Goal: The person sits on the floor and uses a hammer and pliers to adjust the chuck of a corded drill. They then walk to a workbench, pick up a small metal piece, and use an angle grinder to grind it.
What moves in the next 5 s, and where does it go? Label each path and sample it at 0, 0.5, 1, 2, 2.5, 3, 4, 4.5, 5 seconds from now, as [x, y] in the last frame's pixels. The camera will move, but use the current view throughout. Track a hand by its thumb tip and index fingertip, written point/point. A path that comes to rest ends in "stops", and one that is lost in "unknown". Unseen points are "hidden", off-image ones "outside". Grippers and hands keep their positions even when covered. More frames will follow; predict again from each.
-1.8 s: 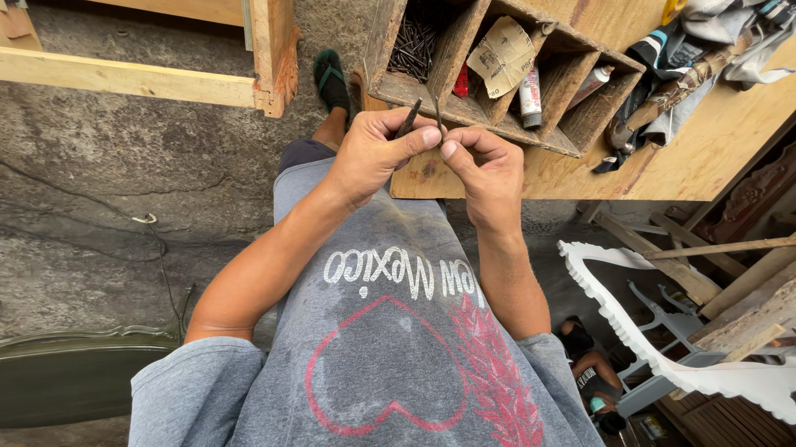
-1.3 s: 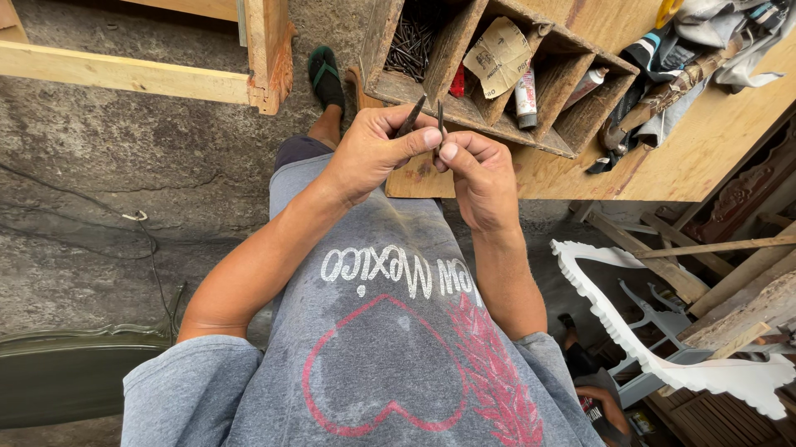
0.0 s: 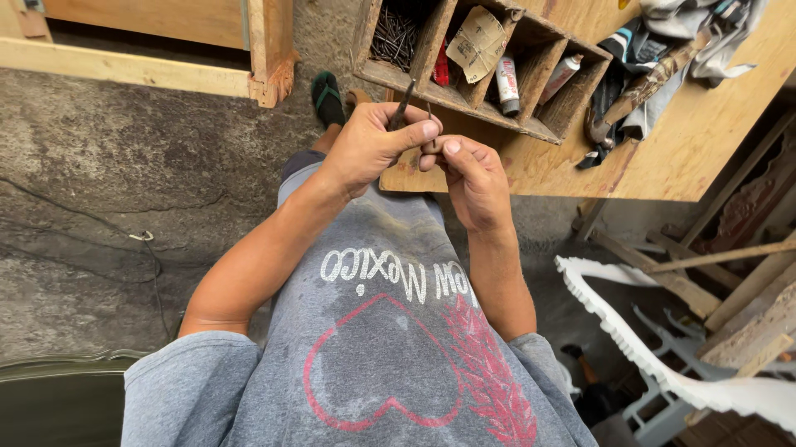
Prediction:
dark metal punch: [402, 107] [394, 302] [179, 440] outside outside outside hidden hidden hidden
thin metal nail: [430, 117] [417, 229] [248, 294] outside outside outside hidden hidden hidden
left hand: [431, 127]/[437, 129] [417, 240]/[421, 232] [255, 314]/[262, 302] outside outside outside unknown
right hand: [451, 144]/[431, 147] [434, 252]/[425, 244] [276, 295]/[276, 293] outside outside outside unknown

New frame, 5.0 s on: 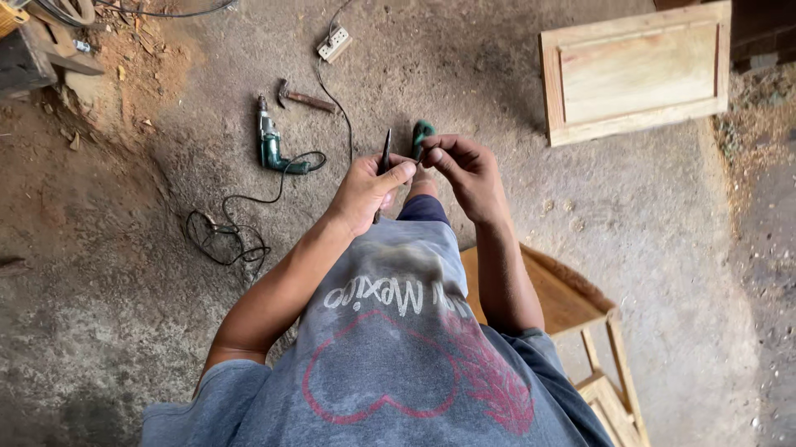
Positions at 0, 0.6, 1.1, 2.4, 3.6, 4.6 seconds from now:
dark metal punch: [383, 169] outside outside outside outside outside
thin metal nail: [419, 156] outside outside outside hidden hidden
left hand: [407, 165]/[410, 170] outside outside outside outside outside
right hand: [434, 151]/[426, 142] outside outside outside outside outside

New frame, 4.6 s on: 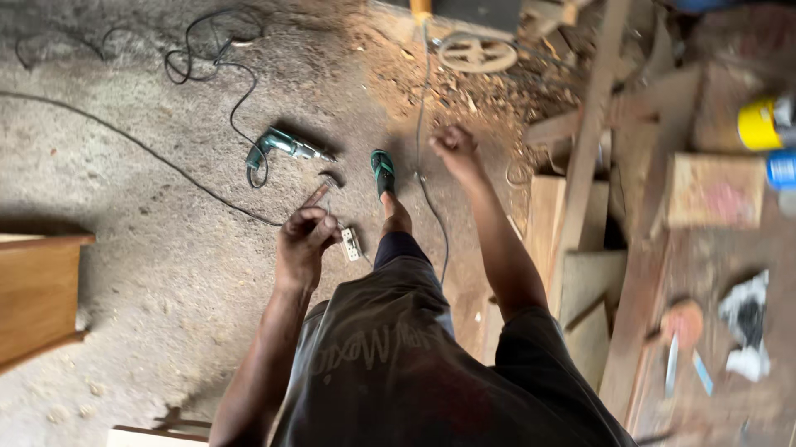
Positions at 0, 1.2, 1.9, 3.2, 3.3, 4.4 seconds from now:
yellow angle grinder: [420, 7] [467, 66] [511, 398] outside outside outside
reddish sanding disc: hidden [491, 32] [518, 368] outside outside outside
left hand: [332, 221]/[328, 212] [337, 50]/[344, 44] [511, 385]/[534, 342] outside outside outside
right hand: [430, 139]/[433, 137] [453, 93]/[474, 80] [480, 392]/[518, 396] outside outside outside

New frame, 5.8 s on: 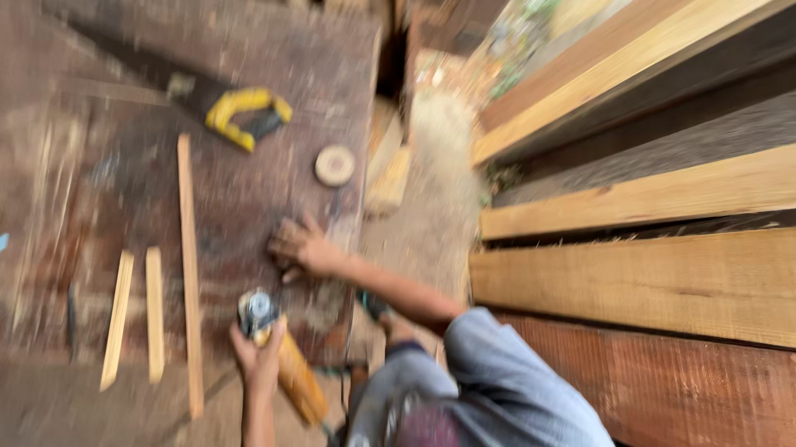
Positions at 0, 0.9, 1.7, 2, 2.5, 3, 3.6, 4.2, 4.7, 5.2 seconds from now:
yellow angle grinder: [289, 363] [294, 374] [279, 442] [279, 438] [285, 431] [275, 433] outside [298, 423] [298, 386] [407, 287]
reddish sanding disc: [286, 238] [298, 253] stops
tan grinding disc: [333, 165] [305, 310] [297, 390] [309, 374] [306, 411] [296, 420] [299, 415] [293, 420] [214, 353] [306, 284]
left hand: [281, 322]/[255, 311] [305, 322]/[248, 308] [296, 383]/[237, 368] [302, 385]/[243, 362] [302, 379]/[242, 359] [294, 385]/[224, 369] [300, 390]/[227, 372] [297, 362]/[227, 366] [285, 377]/[265, 303] [378, 386]/[361, 325]
right hand: [288, 271]/[272, 235] [304, 345]/[303, 292] [313, 402]/[299, 384] [311, 393]/[329, 356] [316, 437]/[321, 358] outside/[314, 380] outside/[261, 410] outside/[275, 385] [336, 412]/[277, 406] [402, 324]/[376, 273]

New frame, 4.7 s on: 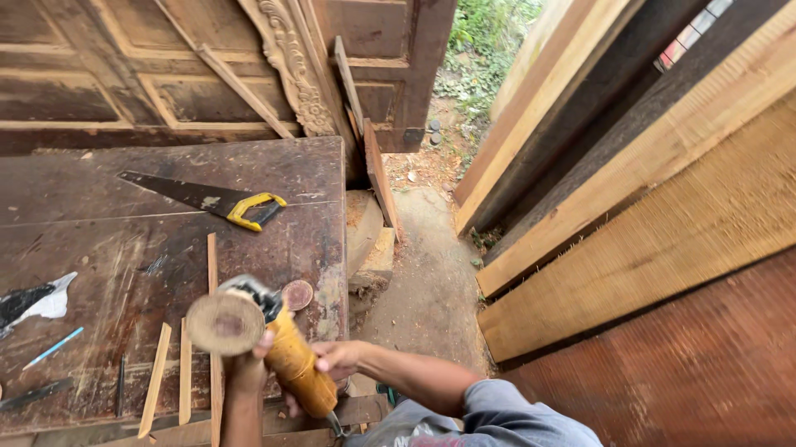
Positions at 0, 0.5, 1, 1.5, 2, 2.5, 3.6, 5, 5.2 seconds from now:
thin metal nail: hidden hidden hidden [290, 348] [285, 344] [290, 351] [288, 353] [286, 365] [287, 362]
yellow angle grinder: [289, 354] [361, 267] [374, 286] [376, 312] [370, 336] [366, 342] [366, 347] [364, 357] [364, 354]
tan grinding disc: [225, 323] [287, 274] [338, 233] [324, 277] [313, 313] [310, 316] [308, 324] [304, 339] [306, 335]
left hand: [275, 334]/[262, 296] [355, 354]/[341, 319] [376, 363]/[362, 335] [290, 355]/[290, 349] [285, 357]/[281, 356] [289, 363]/[288, 363] [285, 363]/[288, 365] [285, 374]/[283, 375] [285, 375]/[281, 374]
right hand: [320, 372]/[276, 383] [354, 282]/[337, 261] [364, 300]/[362, 292] [370, 348]/[375, 323] [371, 374]/[368, 341] [364, 379]/[364, 344] [366, 383]/[364, 348] [368, 393]/[362, 356] [365, 392]/[362, 357]

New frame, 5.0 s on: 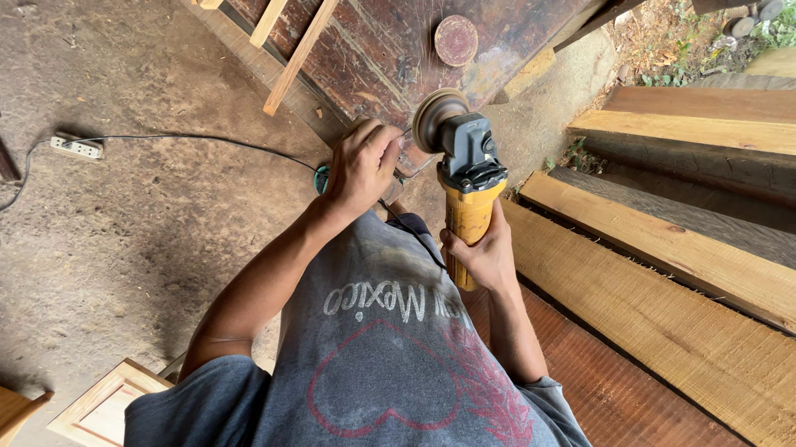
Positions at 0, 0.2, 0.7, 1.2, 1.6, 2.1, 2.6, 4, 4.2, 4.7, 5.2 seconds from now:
left hand: [397, 137]/[395, 135] [397, 137]/[395, 133] [395, 139]/[394, 130] [390, 139]/[388, 136] [390, 140]/[388, 138] [392, 141]/[390, 138] [398, 140]/[392, 137] [386, 139]/[381, 138] [387, 140]/[381, 141] [386, 143]/[380, 145] [380, 148]/[381, 147]

